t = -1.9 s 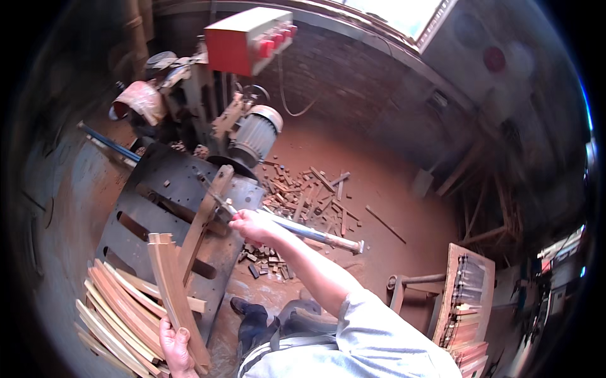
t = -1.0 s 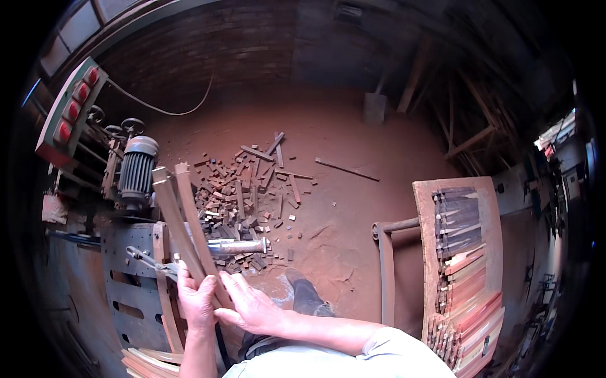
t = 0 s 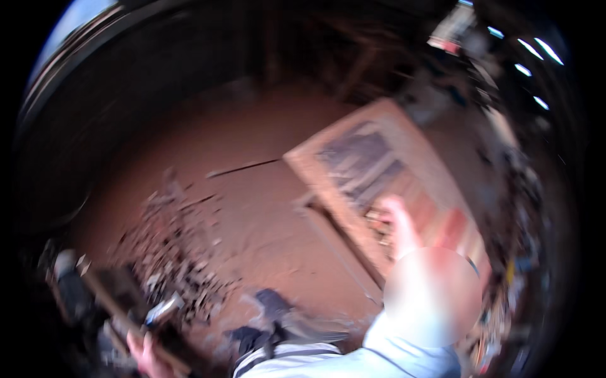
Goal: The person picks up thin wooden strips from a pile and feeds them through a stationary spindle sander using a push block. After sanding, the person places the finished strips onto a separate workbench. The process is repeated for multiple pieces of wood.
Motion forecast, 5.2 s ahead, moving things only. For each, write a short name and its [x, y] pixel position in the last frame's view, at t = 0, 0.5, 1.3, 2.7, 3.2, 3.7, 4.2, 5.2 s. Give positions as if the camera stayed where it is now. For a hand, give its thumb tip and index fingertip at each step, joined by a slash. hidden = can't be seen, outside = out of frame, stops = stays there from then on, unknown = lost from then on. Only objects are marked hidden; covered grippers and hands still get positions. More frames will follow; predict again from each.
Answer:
curved pale wooden strip: [128, 321] [126, 360] outside hidden hidden hidden [144, 260] [158, 289]
light streaked wooden strip: [166, 199] [166, 199] [166, 199] [166, 199] [166, 195] [178, 199] [159, 203] [143, 293]
left hand: [147, 330]/[134, 320] [145, 362]/[139, 358] outside [182, 301]/[179, 307] [179, 297]/[175, 302] [174, 298]/[170, 303] [159, 278]/[156, 275] [149, 290]/[155, 285]
right hand: [388, 207]/[388, 207] [408, 209]/[411, 214] [278, 242]/[291, 246] [189, 203]/[187, 198] [187, 202]/[187, 198] [196, 203]/[197, 206] [185, 223]/[184, 223] [172, 301]/[160, 286]

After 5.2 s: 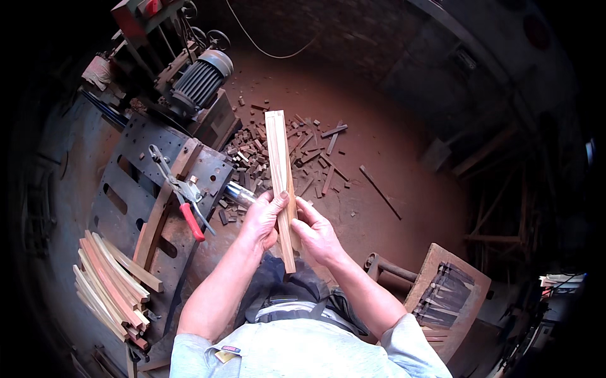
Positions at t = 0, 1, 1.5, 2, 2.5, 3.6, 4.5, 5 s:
curved pale wooden strip: [289, 198] [361, 223] [332, 225] [325, 224] [323, 223] [329, 202] [186, 261] [149, 281]
light streaked wooden strip: [278, 187] [401, 238] [417, 339] [411, 338] [411, 341] [417, 353] [329, 242] [364, 209]
left hand: [284, 192]/[287, 191] [352, 227]/[353, 219] [325, 225]/[324, 222] [317, 228]/[318, 220] [315, 227]/[314, 221] [306, 225]/[305, 224] [203, 285]/[192, 268] [166, 294]/[160, 276]
right hand: [291, 221]/[292, 198] [398, 276]/[394, 280] [419, 341]/[412, 347] [414, 339]/[410, 346] [417, 339]/[411, 347] [419, 342]/[418, 341] [346, 246]/[341, 253] [337, 248]/[358, 232]

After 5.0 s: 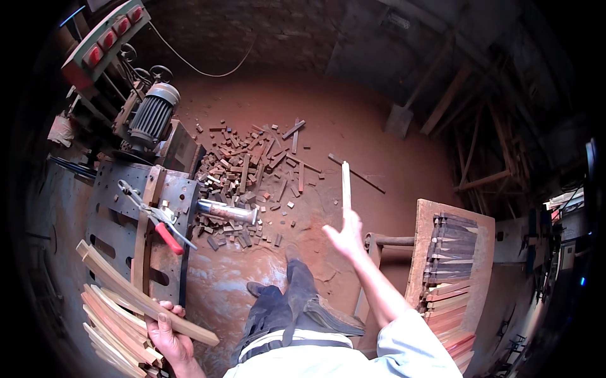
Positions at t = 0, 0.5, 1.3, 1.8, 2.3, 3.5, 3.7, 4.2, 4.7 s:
curved pale wooden strip: [142, 301] [156, 305] [100, 285] [125, 236] [157, 196] [156, 202] stops
curved tan wooden strip: hidden hidden hidden [146, 306] [146, 306] [146, 306] [141, 304] [92, 256] [81, 241]
red-handled toggle clamp: [156, 215] [156, 215] [156, 215] [161, 215] [160, 211] [179, 200] [172, 202] stops
left hand: [163, 313]/[155, 298] [166, 323]/[143, 306] [114, 324]/[117, 320] [123, 257]/[120, 262] [150, 217]/[155, 212] [122, 272]/[120, 267] [137, 307]/[137, 299] [102, 270]/[98, 265] [69, 236]/[77, 225]
right hand: [323, 231]/[339, 210] [216, 332]/[212, 315] [229, 253]/[223, 228] [183, 262]/[182, 229] [172, 242]/[180, 235] [195, 226]/[193, 211] [187, 230]/[185, 215] [186, 234]/[186, 219] [187, 236]/[187, 219]

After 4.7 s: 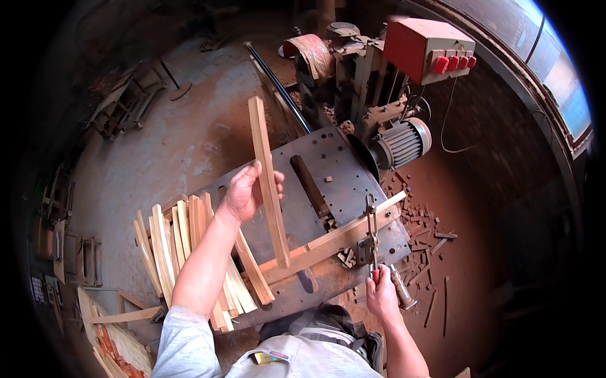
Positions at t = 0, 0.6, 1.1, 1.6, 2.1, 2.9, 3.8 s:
curved tan wooden strip: [269, 184] [305, 206] [314, 242] [323, 201] [346, 211] [349, 220] [355, 219]
left hand: [257, 162]/[274, 162] [303, 191]/[307, 195] [269, 220]/[282, 207] [287, 218]/[281, 226] [320, 225]/[318, 219] [328, 227]/[335, 221] [340, 227]/[340, 223]
right hand: [368, 280]/[378, 268] [339, 287]/[365, 256] [359, 282]/[359, 259] [364, 287]/[372, 280] [366, 287]/[372, 279] [376, 285]/[374, 281] [406, 199]/[409, 191]

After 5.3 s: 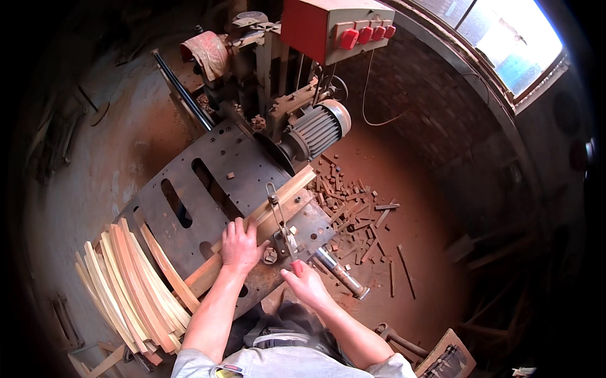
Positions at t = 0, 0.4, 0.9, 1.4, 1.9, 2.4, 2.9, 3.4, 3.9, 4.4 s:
curved pale wooden strip: [271, 207] [271, 207] [260, 209] [254, 207] [224, 196] [182, 156] [162, 141] [144, 127] [148, 127] [108, 122]
curved tan wooden strip: [266, 201] [265, 201] [255, 201] [248, 198] [220, 188] [180, 152] [162, 139] [146, 125] [149, 126] [109, 123]
slotted metal sliding table: [223, 215] [220, 212] [211, 210] [204, 207] [182, 204] [149, 179] [138, 164] [127, 152] [117, 143] [116, 155]
red-handled toggle clamp: [287, 236] [283, 233] [280, 227] [278, 214] [256, 206] [202, 172] [184, 155] [163, 134] [148, 127] [147, 129]
left hand: [265, 244]/[253, 219] [262, 241]/[250, 217] [260, 236]/[249, 213] [257, 228]/[246, 209] [234, 217]/[219, 199] [188, 186]/[176, 170] [169, 166]/[159, 152] [146, 139]/[138, 131] [146, 136]/[147, 130] [108, 137]/[109, 129]
right hand: [283, 271]/[291, 268] [281, 268]/[286, 263] [282, 262]/[285, 256] [280, 250]/[282, 248] [260, 239]/[268, 241] [202, 202]/[210, 203] [180, 182]/[188, 181] [158, 158]/[169, 146] [144, 145]/[149, 149] [144, 148]/[150, 150]

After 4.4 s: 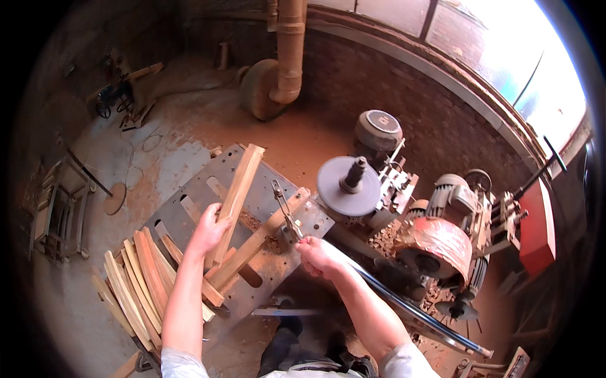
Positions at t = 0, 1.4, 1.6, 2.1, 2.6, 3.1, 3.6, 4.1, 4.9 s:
curved pale wooden strip: [238, 205] outside outside outside [523, 359] hidden hidden hidden hidden
curved tan wooden strip: [229, 202] outside outside outside [503, 350] [510, 340] [510, 331] [502, 337] hidden
slotted metal sliding table: [227, 236] [400, 359] [414, 365] [460, 369] hidden hidden hidden hidden hidden
red-handled toggle clamp: [290, 222] [450, 334] [462, 340] [481, 353] hidden hidden hidden hidden hidden
left hand: [231, 220]/[226, 209] outside outside outside [494, 368]/[494, 360] [505, 355]/[501, 348] [504, 352]/[498, 345] [497, 354]/[492, 348] unknown
right hand: [295, 245]/[304, 249] [450, 344]/[452, 345] [464, 348]/[466, 349] [482, 357]/[482, 358] [509, 368]/[507, 357] unknown

